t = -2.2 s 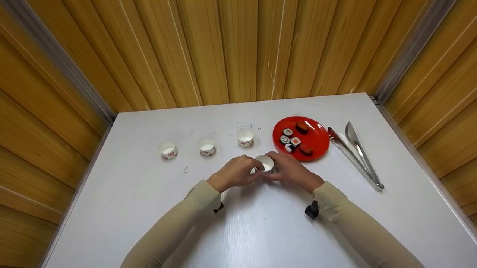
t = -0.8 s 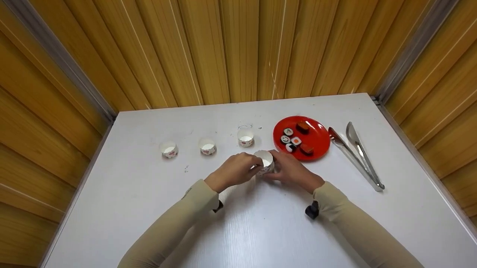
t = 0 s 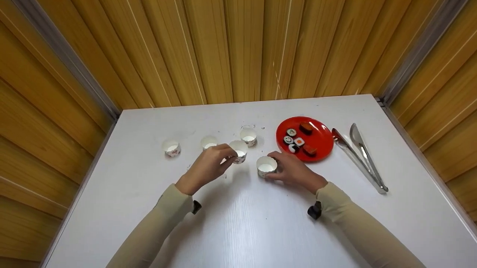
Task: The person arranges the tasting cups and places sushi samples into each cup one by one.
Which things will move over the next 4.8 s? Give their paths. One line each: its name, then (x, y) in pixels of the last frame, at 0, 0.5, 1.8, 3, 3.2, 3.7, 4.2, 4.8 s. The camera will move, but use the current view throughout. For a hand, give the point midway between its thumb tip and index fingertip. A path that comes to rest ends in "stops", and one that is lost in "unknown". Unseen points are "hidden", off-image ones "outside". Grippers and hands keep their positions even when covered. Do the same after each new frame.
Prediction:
white floral paper cup: (238, 151) (204, 151) (167, 170) stops
left hand: (240, 162) (206, 163) (170, 181) (171, 175) (175, 168) (183, 163) (191, 163) (212, 161)

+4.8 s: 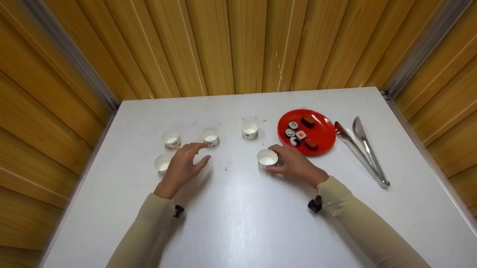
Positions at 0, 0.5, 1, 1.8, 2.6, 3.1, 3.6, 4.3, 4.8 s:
white floral paper cup: (268, 159) (267, 159) (267, 159) (268, 159) (268, 158) (268, 158) (268, 158) (258, 148) (239, 149)
left hand: (213, 154) (239, 155) (260, 163) (270, 167) (268, 168) (268, 168) (266, 169) (259, 158) (241, 159)

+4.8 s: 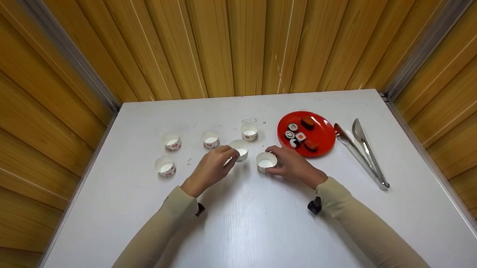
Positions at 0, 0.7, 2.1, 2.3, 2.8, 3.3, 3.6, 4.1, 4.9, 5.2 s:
white floral paper cup: (238, 150) (213, 156) (204, 163) stops
white floral paper cup: (267, 162) (266, 162) (261, 161) (258, 160) (252, 159) stops
left hand: (241, 160) (215, 165) (206, 173) (207, 172) (205, 170) (202, 167) (191, 158) (172, 157) (169, 164) (168, 165)
right hand: (270, 165) (269, 166) (264, 165) (261, 164) (256, 162) (255, 161) (255, 160) (263, 159) (293, 148) (315, 143)

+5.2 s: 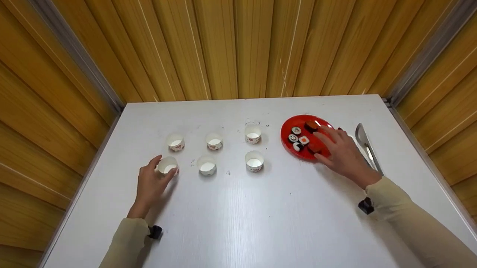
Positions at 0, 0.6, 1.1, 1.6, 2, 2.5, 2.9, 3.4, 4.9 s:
metal tongs: (368, 156) (368, 156) (364, 157) (364, 157) (364, 156) (366, 154) (368, 145) (363, 138) (338, 147)
right hand: (319, 147) (354, 152) (365, 154) (370, 155) (369, 157) (371, 156) (377, 151) (372, 146) (351, 156)

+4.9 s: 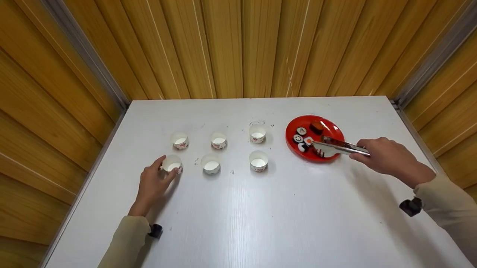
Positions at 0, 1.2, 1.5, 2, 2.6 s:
metal tongs: (345, 148) (344, 148) (344, 148) (341, 144) (327, 131)
red-topped nigiri sushi: (318, 150) (319, 150) (319, 150) (317, 148) (304, 135)
right hand: (357, 158) (359, 160) (359, 159) (357, 153) (344, 139)

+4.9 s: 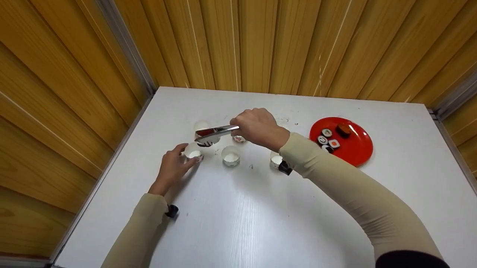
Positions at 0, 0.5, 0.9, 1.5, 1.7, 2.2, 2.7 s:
metal tongs: (221, 132) (211, 138) (210, 139) (210, 138) (211, 137) (213, 136) (229, 130)
red-topped nigiri sushi: (203, 138) (193, 144) (193, 145) (194, 153) stops
right hand: (238, 136) (226, 141) (226, 142) (226, 141) (228, 141) (230, 141) (246, 136)

